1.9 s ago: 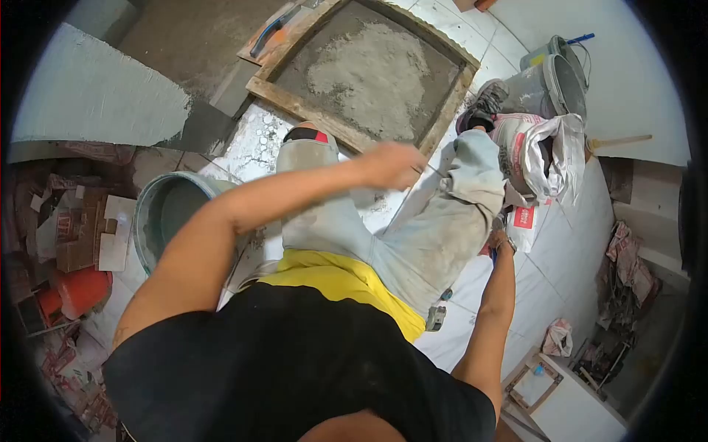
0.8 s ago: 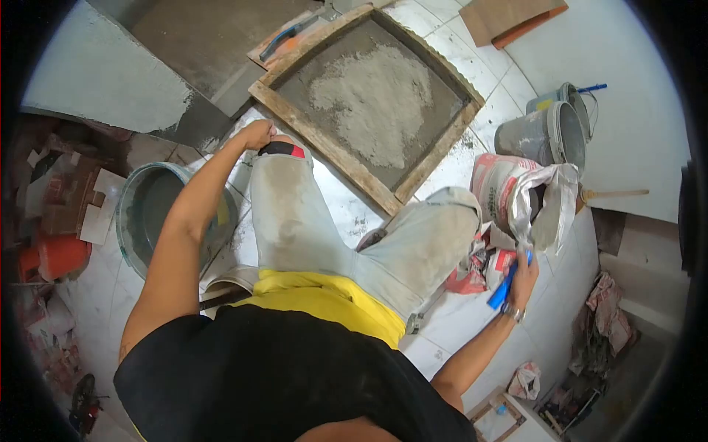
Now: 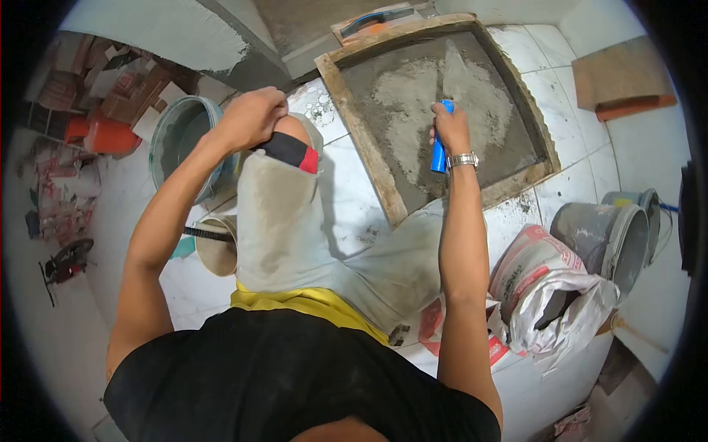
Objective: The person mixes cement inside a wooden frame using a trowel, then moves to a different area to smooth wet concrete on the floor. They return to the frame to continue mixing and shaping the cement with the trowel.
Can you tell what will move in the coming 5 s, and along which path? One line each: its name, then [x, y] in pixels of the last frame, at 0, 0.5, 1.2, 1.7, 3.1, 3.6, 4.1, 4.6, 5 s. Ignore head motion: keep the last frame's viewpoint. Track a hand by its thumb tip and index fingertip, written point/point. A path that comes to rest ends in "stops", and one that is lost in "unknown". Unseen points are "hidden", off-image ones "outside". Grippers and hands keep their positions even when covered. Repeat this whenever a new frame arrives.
blue-handled pointed trowel: [451, 97] [471, 104] [477, 121] [492, 88] [506, 124] [457, 156] [466, 127] [478, 72] [463, 94]
left hand: [278, 115]/[277, 111] [179, 158]/[179, 157] [346, 254]/[350, 242] [338, 253]/[341, 245] [392, 212]/[400, 204] [375, 205]/[385, 200] [380, 211]/[389, 208] [381, 204]/[389, 201] [381, 206]/[392, 203]
right hand: [434, 106]/[436, 116] [459, 114]/[460, 121] [485, 139]/[497, 140] [495, 101]/[504, 103] [496, 134]/[508, 142] [448, 165]/[446, 173] [465, 139]/[479, 142] [485, 87]/[492, 86] [480, 104]/[481, 98]

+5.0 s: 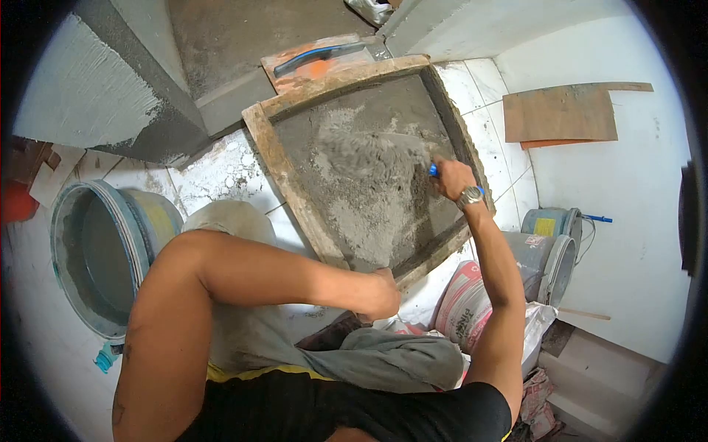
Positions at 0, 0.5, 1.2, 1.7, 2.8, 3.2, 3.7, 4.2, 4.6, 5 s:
blue-handled pointed trowel: [420, 164] [440, 94] [443, 170] [412, 222] [451, 200] [410, 222] [425, 149] [454, 176] [410, 150] [438, 191]
left hand: [358, 314]/[366, 306] [359, 318]/[368, 309] [353, 326]/[359, 318] [353, 330]/[360, 323] [355, 325]/[358, 319] [352, 328]/[352, 322] [356, 326]/[360, 320] [351, 321]/[355, 314] stops
right hand: [439, 177]/[440, 169] [451, 108]/[453, 108] [443, 195]/[451, 193] [405, 225]/[408, 231] [444, 217]/[452, 221] [406, 217]/[406, 224] [423, 170]/[433, 166] [454, 189]/[462, 190] [417, 165]/[426, 162] [439, 204]/[446, 206]

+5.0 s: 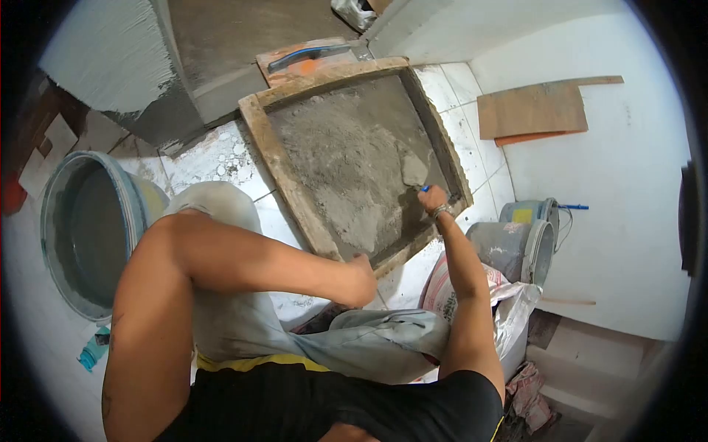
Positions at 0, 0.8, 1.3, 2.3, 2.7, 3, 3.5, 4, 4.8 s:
blue-handled pointed trowel: [418, 179] [426, 207] [406, 210] [398, 180] [419, 194] [390, 253] [378, 214] [369, 241] [402, 240]
left hand: [342, 298]/[346, 290] [330, 319]/[334, 315] [334, 314]/[342, 306] [340, 317]/[343, 309] [332, 315]/[343, 309] [326, 315]/[338, 311] [333, 312]/[342, 305] [331, 310]/[343, 304] [325, 314]/[338, 310]
right hand: [419, 191]/[426, 193] [430, 218]/[440, 213] [415, 226]/[416, 211] [392, 194]/[394, 201] [426, 212]/[434, 207] [408, 252]/[414, 242] [387, 215]/[397, 212] [379, 241]/[393, 238] [415, 234]/[419, 222]

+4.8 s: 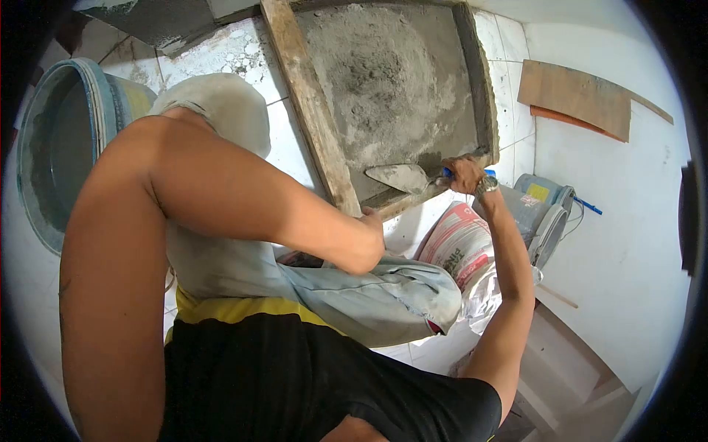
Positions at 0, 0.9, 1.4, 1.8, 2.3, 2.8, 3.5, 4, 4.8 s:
blue-handled pointed trowel: [421, 180] [416, 122] [409, 164] [365, 137] [388, 115] [381, 119] [364, 137] [361, 112] [355, 91]
left hand: [327, 253]/[341, 250] [335, 248]/[348, 241] [336, 247]/[349, 241] [335, 253]/[346, 245] [342, 247]/[351, 239] [341, 246]/[350, 241] [339, 247]/[349, 240] [346, 256]/[356, 247] [339, 255]/[351, 247]
right hand: [438, 178]/[444, 166] [433, 131]/[430, 112] [426, 169]/[439, 167] [377, 147]/[392, 142] [397, 117]/[399, 135] [391, 131]/[407, 129] [378, 148]/[394, 145] [370, 115]/[376, 130] [358, 93]/[364, 115]

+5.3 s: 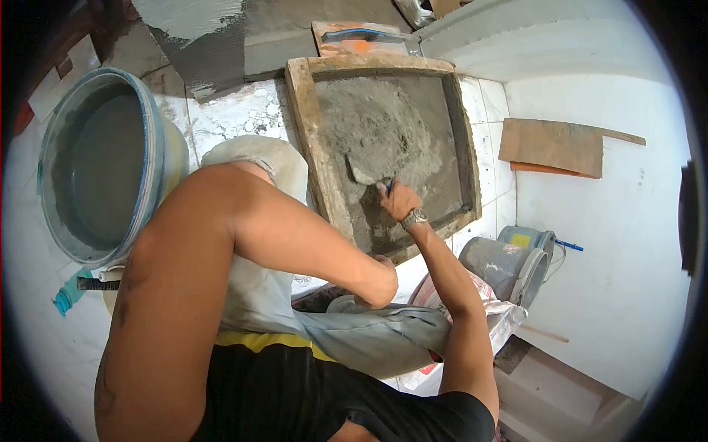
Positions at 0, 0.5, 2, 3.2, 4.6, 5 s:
blue-handled pointed trowel: [373, 179] [402, 186] [387, 183] [360, 171] [423, 180] [384, 233]
right hand: [380, 190]/[393, 191] [407, 187]/[405, 200] [395, 184]/[395, 200] [369, 179]/[382, 182] [431, 183]/[425, 200] [395, 231]/[404, 233]

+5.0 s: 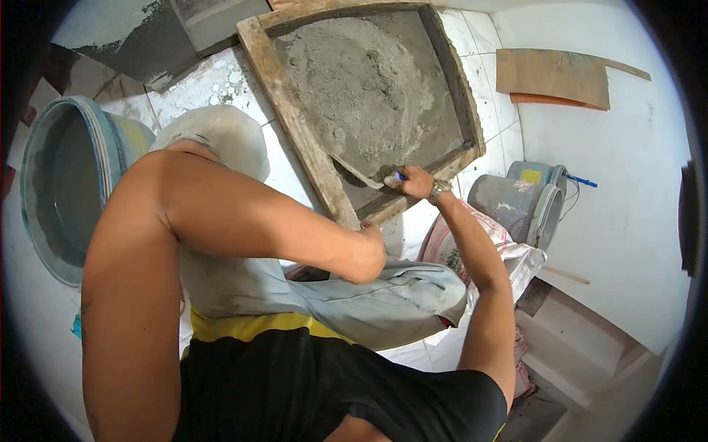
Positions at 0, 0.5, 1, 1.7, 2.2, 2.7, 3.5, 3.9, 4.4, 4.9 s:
blue-handled pointed trowel: [377, 182] [411, 183] [423, 139] [414, 178] [410, 165] [422, 112] [438, 134] [402, 178] [403, 140] [442, 146]
left hand: [339, 268]/[349, 262] [342, 260]/[348, 253] [337, 256]/[347, 249] [335, 257]/[346, 249] [341, 258]/[347, 249] [341, 259]/[349, 251] [380, 233]/[377, 231] [405, 220]/[398, 214] [367, 245]/[365, 239] [369, 223]/[367, 221]
right hand: [389, 178]/[401, 179] [420, 176]/[422, 165] [435, 139]/[430, 127] [422, 164]/[423, 154] [419, 155]/[422, 150] [432, 125]/[435, 107] [422, 132]/[414, 140] [380, 160]/[380, 172] [397, 132]/[389, 139] [423, 138]/[421, 146]

